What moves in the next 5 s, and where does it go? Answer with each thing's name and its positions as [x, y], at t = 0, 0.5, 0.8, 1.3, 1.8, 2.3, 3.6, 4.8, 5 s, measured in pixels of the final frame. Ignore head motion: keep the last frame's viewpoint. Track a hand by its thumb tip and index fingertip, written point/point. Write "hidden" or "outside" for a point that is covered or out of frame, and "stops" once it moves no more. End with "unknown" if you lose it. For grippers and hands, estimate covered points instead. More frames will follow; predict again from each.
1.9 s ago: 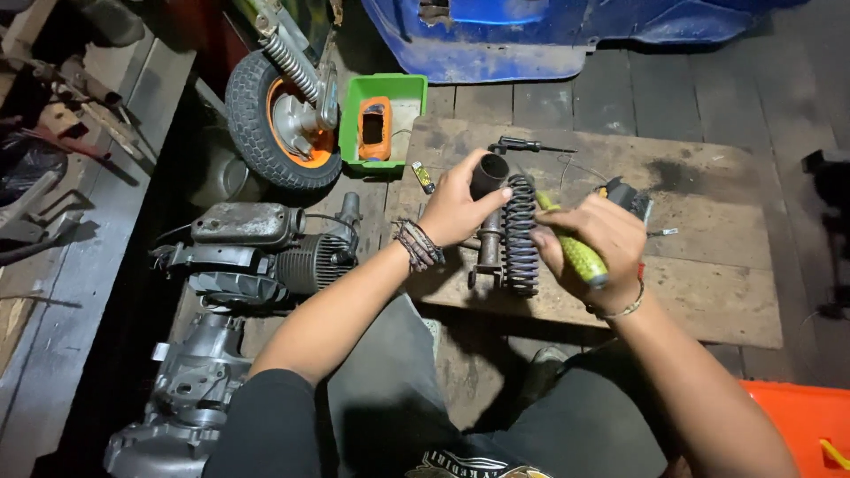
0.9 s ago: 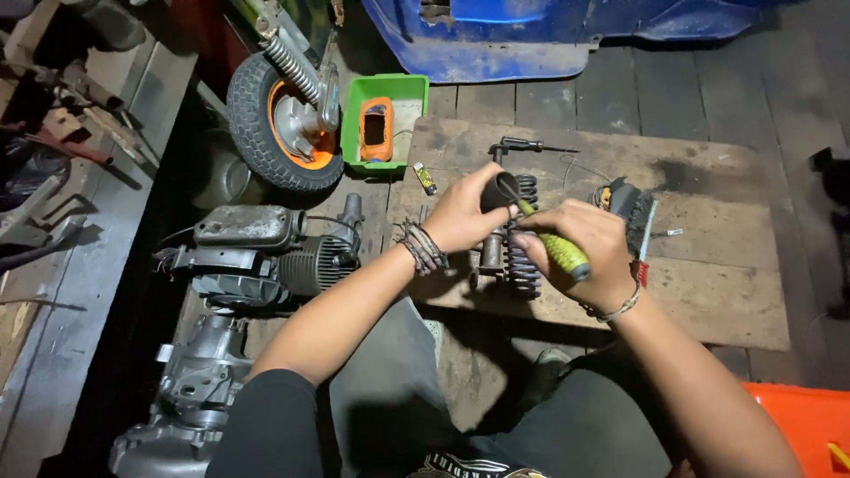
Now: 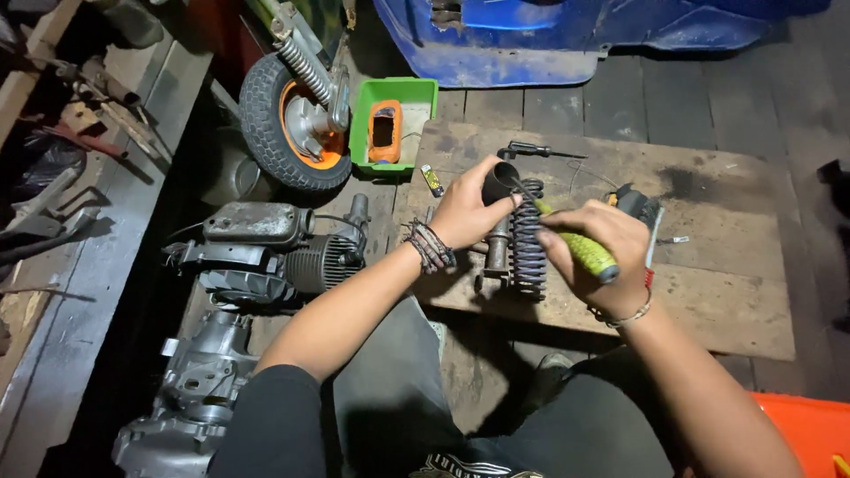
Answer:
black cylindrical tube: [498, 185] [493, 179] [499, 189] [511, 198] [498, 186] [500, 188] stops
file with yellow-green handle: [564, 231] [539, 226] [546, 232] [547, 234] [588, 232] [542, 230] [556, 242] [562, 223] [562, 222]
right hand: [541, 230]/[541, 221] [520, 228]/[526, 223] [525, 240]/[524, 231] [522, 231]/[528, 227] [561, 227]/[563, 219] [522, 226]/[529, 224] [532, 242]/[529, 234] [535, 224]/[535, 215] [540, 219]/[540, 214]

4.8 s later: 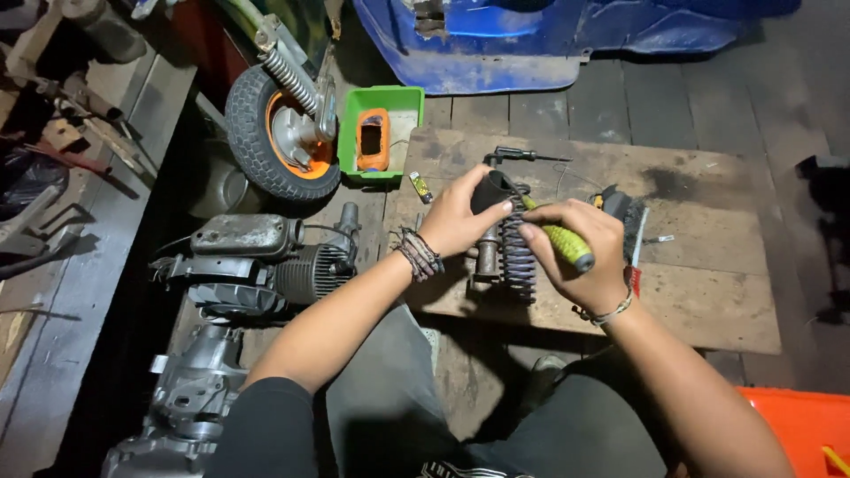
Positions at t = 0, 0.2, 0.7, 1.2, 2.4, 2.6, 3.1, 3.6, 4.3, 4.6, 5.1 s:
file with yellow-green handle: [549, 224] [549, 224] [555, 233] [526, 224] [558, 243] [550, 249] [535, 239] [550, 238] [543, 246] [524, 243] [539, 241]
left hand: [510, 208]/[502, 179] [510, 213]/[502, 186] [502, 205]/[496, 182] [498, 197]/[490, 176] [501, 205]/[496, 185] [504, 210]/[499, 186] [499, 201]/[495, 179] [507, 224]/[513, 191] [508, 217]/[499, 198] stops
right hand: [523, 226]/[523, 218] [528, 221]/[528, 216] [530, 235]/[526, 229] [513, 230]/[519, 235] [532, 249]/[533, 240] [526, 255]/[523, 245] [508, 243]/[519, 237] [525, 237]/[523, 231] [518, 250]/[516, 241] [515, 235]/[513, 242] [516, 246]/[516, 237]

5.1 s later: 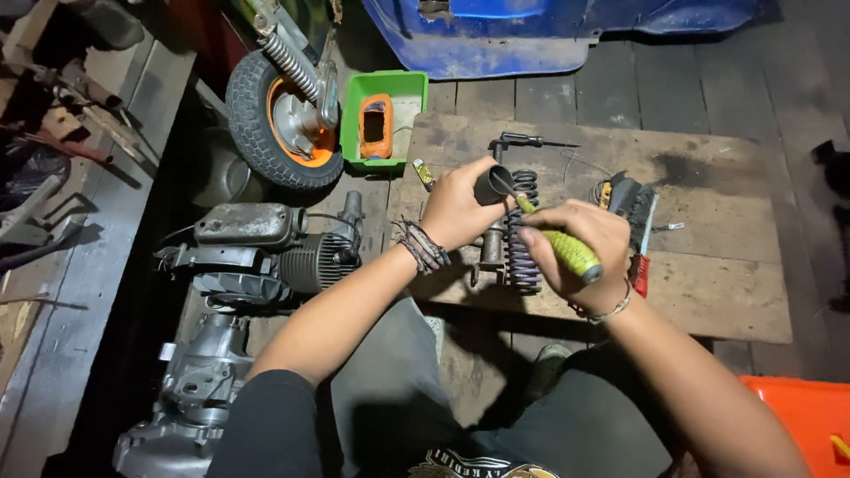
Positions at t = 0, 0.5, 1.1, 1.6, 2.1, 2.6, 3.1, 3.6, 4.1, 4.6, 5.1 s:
file with yellow-green handle: [547, 230] [544, 240] [533, 246] [525, 234] [573, 231] [543, 227] [554, 229] [542, 239] [550, 235] [531, 231] [573, 229]
left hand: [512, 200]/[501, 185] [509, 190]/[500, 179] [518, 193]/[506, 180] [514, 200]/[512, 185] [518, 196]/[504, 171] [517, 208]/[512, 182] [514, 212]/[511, 191] [515, 206]/[507, 189] [514, 194]/[502, 177] [509, 204]/[506, 172] [523, 211]/[519, 183]
right hand: [523, 235]/[523, 226] [518, 242]/[521, 235] [507, 250]/[516, 240] [507, 236]/[513, 236] [547, 238]/[548, 228] [520, 227]/[529, 225] [529, 229]/[527, 224] [517, 246]/[518, 234] [527, 244]/[523, 232] [516, 237]/[517, 234] [547, 229]/[548, 222]

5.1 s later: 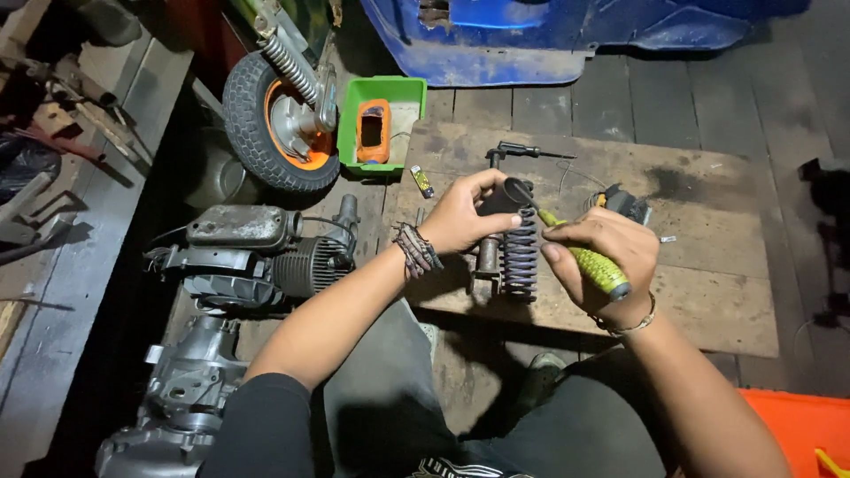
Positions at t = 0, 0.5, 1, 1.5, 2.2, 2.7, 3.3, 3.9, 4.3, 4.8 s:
black cylindrical tube: [505, 199] [485, 184] [492, 196] [487, 194] [483, 188] [503, 207] [476, 188] [490, 195] stops
file with yellow-green handle: [571, 243] [551, 238] [552, 245] [562, 250] [567, 247] [558, 237] [590, 240] [573, 249] [563, 243] [561, 246]
left hand: [520, 222]/[517, 195] [516, 203]/[505, 186] [515, 215]/[511, 188] [512, 213]/[507, 189] [510, 202]/[502, 181] [507, 223]/[513, 193] [505, 198]/[494, 182] [514, 221]/[505, 188] [514, 221]/[520, 189] [519, 217]/[511, 203]
right hand: [546, 243]/[546, 236] [527, 241]/[530, 232] [528, 253]/[523, 243] [537, 258]/[532, 245] [538, 252]/[538, 241] [534, 236]/[531, 231] [563, 248]/[566, 238] [551, 250]/[549, 244] [539, 244]/[540, 237] [532, 249]/[531, 238]

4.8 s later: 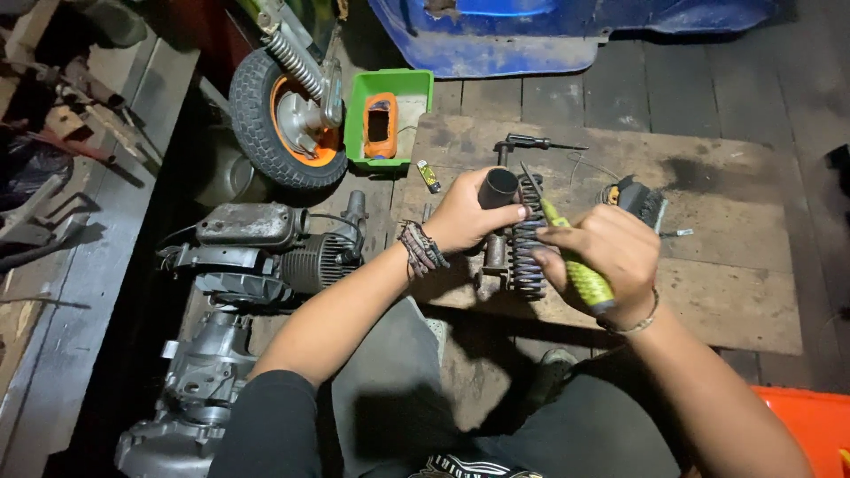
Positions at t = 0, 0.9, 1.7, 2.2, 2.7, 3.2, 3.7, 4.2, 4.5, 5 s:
black cylindrical tube: [497, 189] [505, 200] [498, 189] [506, 204] [485, 183] [499, 199] [511, 207] [505, 201] [514, 212] [509, 212]
file with yellow-green handle: [567, 244] [555, 247] [567, 235] [556, 241] [572, 235] [559, 252] [583, 240] [584, 246] [569, 242] [559, 251]
left hand: [525, 213]/[517, 199] [528, 221]/[523, 202] [522, 213]/[514, 169] [522, 224]/[526, 194] [515, 197]/[503, 181] [528, 219]/[507, 189] [530, 215]/[525, 195] [520, 212]/[517, 191] [516, 224]/[525, 199] [517, 221]/[522, 200]
right hand: [537, 247]/[536, 236] [529, 244]/[533, 243] [541, 234]/[537, 224] [530, 238]/[529, 238] [546, 235]/[552, 228] [536, 257]/[534, 248] [550, 235]/[555, 235] [559, 241]/[561, 245] [543, 234]/[544, 236] [532, 244]/[533, 244]

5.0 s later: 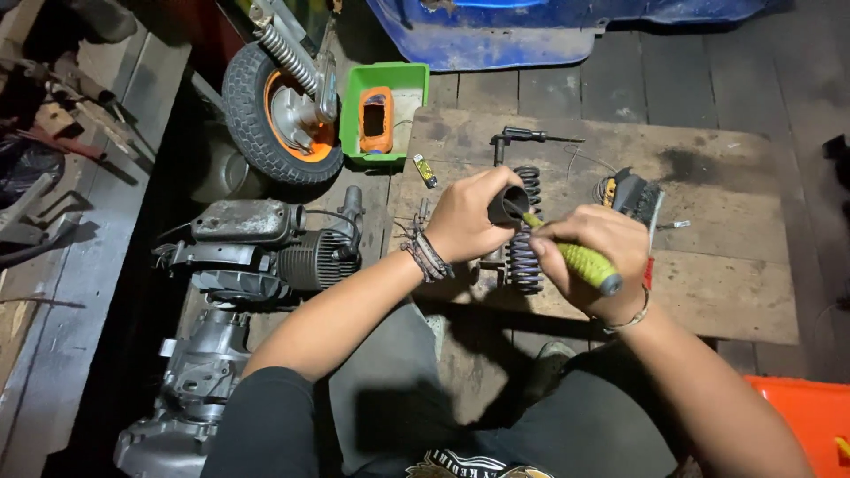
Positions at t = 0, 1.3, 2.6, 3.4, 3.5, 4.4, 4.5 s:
black cylindrical tube: [507, 206] [508, 205] [491, 182] [510, 201] [511, 199] [495, 202] [497, 205]
file with yellow-green handle: [558, 244] [552, 250] [601, 230] [569, 215] [574, 220] [609, 200] [572, 213]
left hand: [516, 214]/[520, 194] [511, 210]/[520, 188] [512, 192]/[502, 172] [513, 216]/[515, 188] [511, 212]/[513, 190] [496, 223]/[495, 201] [498, 229]/[497, 206]
right hand: [530, 237]/[532, 237] [524, 244]/[527, 242] [571, 221]/[575, 221] [549, 209]/[549, 213] [548, 212]/[549, 208] [575, 200]/[572, 200] [542, 218]/[544, 213]

